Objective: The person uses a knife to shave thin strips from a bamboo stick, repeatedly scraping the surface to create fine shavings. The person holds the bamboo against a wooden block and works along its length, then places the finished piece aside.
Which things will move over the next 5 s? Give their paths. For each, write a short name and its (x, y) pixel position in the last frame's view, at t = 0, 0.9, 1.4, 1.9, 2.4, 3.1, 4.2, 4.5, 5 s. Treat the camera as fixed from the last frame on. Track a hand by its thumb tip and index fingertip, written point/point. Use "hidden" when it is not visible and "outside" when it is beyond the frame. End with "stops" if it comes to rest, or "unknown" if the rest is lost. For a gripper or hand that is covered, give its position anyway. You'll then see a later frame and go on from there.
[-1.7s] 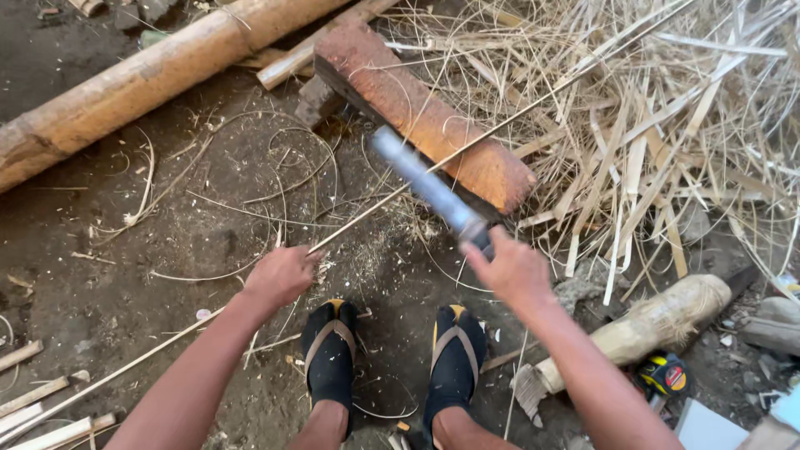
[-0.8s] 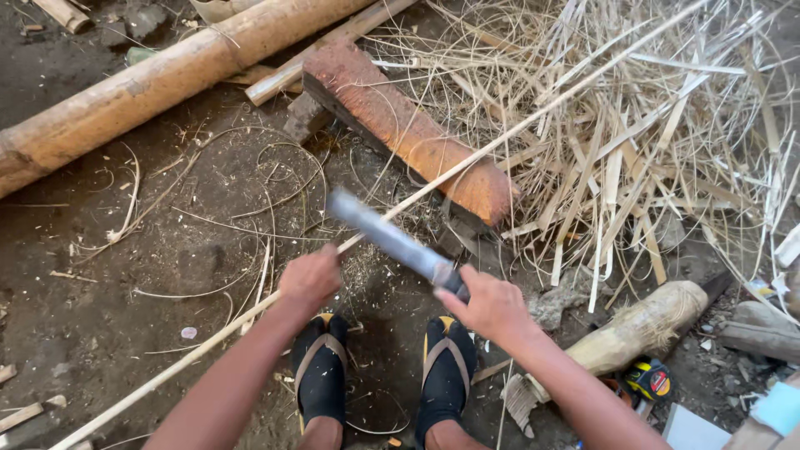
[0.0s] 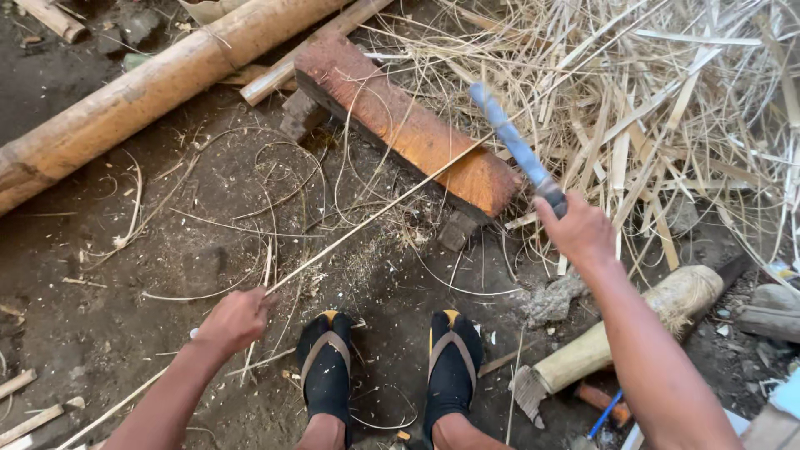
long knife with dark handle: (520, 153) (458, 203) (388, 255) (455, 186) (386, 251) (387, 255) (489, 165) (457, 192) (474, 180)
long thin pale bamboo strip: (294, 274) (352, 249) (351, 251) (287, 282) (331, 254) (312, 266) (305, 260) (293, 279) (254, 302)
left hand: (270, 298)/(262, 305) (356, 258)/(354, 272) (339, 262)/(332, 274) (276, 295)/(261, 311) (326, 263)/(319, 275) (300, 277)/(291, 285) (394, 205)/(383, 227) (364, 233)/(357, 244) (288, 287)/(279, 296)
right hand: (523, 210)/(546, 223) (481, 251)/(503, 261) (446, 279)/(476, 267) (484, 238)/(506, 237) (440, 289)/(470, 280) (450, 278)/(479, 270) (502, 226)/(524, 233) (478, 252)/(505, 250) (496, 237)/(521, 242)

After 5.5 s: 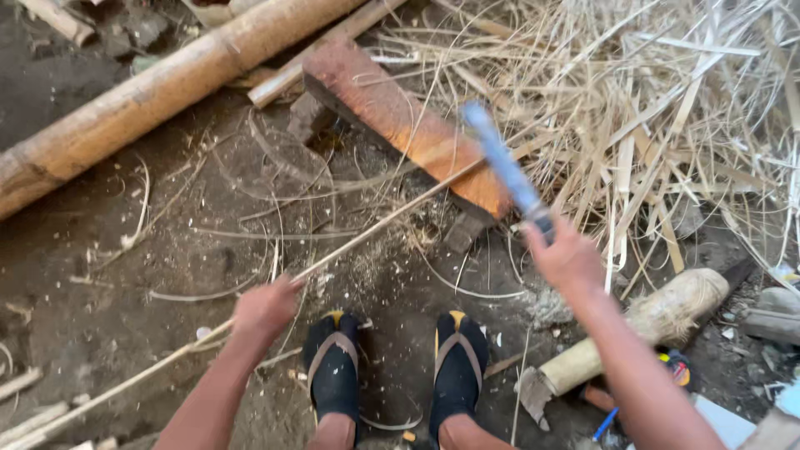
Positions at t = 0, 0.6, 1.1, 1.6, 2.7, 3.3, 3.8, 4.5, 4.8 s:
long knife with dark handle: (508, 172) (410, 251) (509, 173) (391, 254) (446, 205) (448, 202) (507, 172) (433, 225) (550, 166)
long thin pale bamboo strip: (262, 304) (293, 293) (246, 320) (301, 271) (274, 290) (267, 296) (223, 319) (216, 321) (163, 353)
left hand: (294, 281)/(288, 289) (325, 275)/(319, 275) (258, 318)/(244, 327) (326, 262)/(319, 263) (306, 281)/(302, 285) (313, 270)/(306, 284) (282, 290)/(277, 294) (311, 266)/(304, 274) (258, 305)/(249, 310)
right hand: (524, 231)/(545, 244) (464, 284)/(490, 276) (532, 232)/(549, 238) (447, 292)/(471, 275) (471, 263)/(499, 264) (461, 269)/(487, 274) (510, 239)/(531, 246) (483, 270)/(508, 269) (542, 226)/(564, 240)

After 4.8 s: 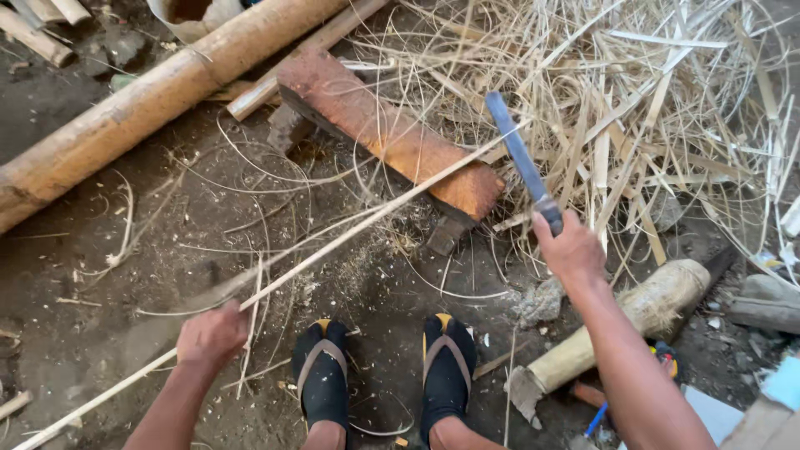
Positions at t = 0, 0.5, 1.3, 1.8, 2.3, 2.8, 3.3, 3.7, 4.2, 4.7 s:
long knife with dark handle: (525, 164) (550, 150) (413, 230) (416, 222) (547, 146) (412, 217) (480, 172) (540, 154) (410, 225) (576, 154)
long thin pale bamboo strip: (150, 368) (140, 376) (163, 354) (160, 357) (136, 376) (175, 361) (154, 368) (123, 389) (159, 372) (122, 398)
left hand: (245, 315)/(237, 320) (224, 329)/(218, 329) (261, 294)/(244, 316) (320, 260)/(302, 270) (272, 290)/(267, 305) (338, 250)/(332, 266) (305, 277)/(291, 298) (261, 302)/(250, 327) (325, 267)/(319, 278) (253, 316)/(242, 323)
right hand: (521, 224)/(543, 236) (544, 206)/(560, 227) (469, 257)/(495, 253) (456, 267)/(482, 264) (537, 207)/(556, 223) (449, 268)/(478, 267) (492, 229)/(513, 241) (537, 210)/(548, 234) (446, 276)/(475, 272) (560, 211)/(576, 225)

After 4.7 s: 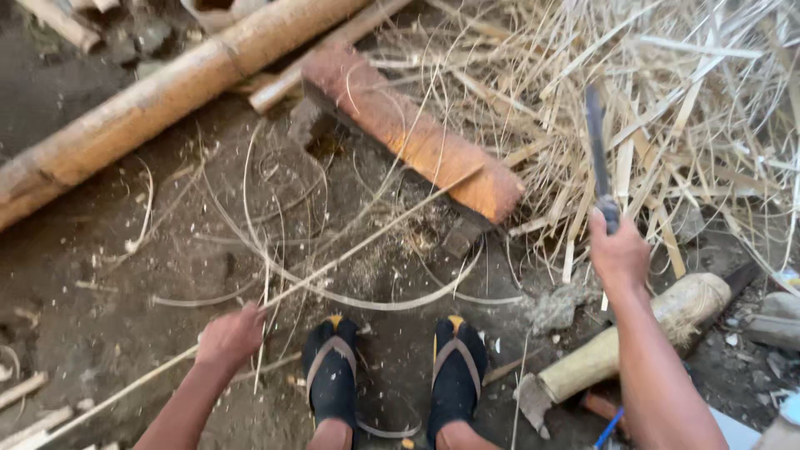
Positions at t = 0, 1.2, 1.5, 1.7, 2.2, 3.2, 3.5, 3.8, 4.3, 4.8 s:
long knife with dark handle: (600, 160) (518, 191) (518, 191) (518, 191) (518, 191) (518, 191) (518, 191) (518, 191) hidden hidden
long thin pale bamboo strip: (138, 382) (180, 345) (180, 345) (180, 345) (180, 345) (129, 384) (59, 407) outside outside outside
bunch of curly bamboo shavings: (300, 219) (337, 175) (345, 157) (423, 65) outside hidden hidden hidden hidden hidden
left hand: (266, 308)/(255, 314) (309, 221)/(305, 201) (352, 174)/(356, 174) (428, 122)/(418, 89) (392, 201)/(380, 177) (335, 262)/(321, 241) (229, 307)/(215, 318) (75, 353)/(73, 377) outside outside
right hand: (582, 217)/(597, 232) (388, 170)/(403, 156) (359, 166)/(365, 168) (442, 80)/(445, 75) (783, 49)/(769, 89) (459, 178)/(449, 159) (360, 237)/(367, 217) (192, 318)/(221, 298) outside/(123, 439) outside

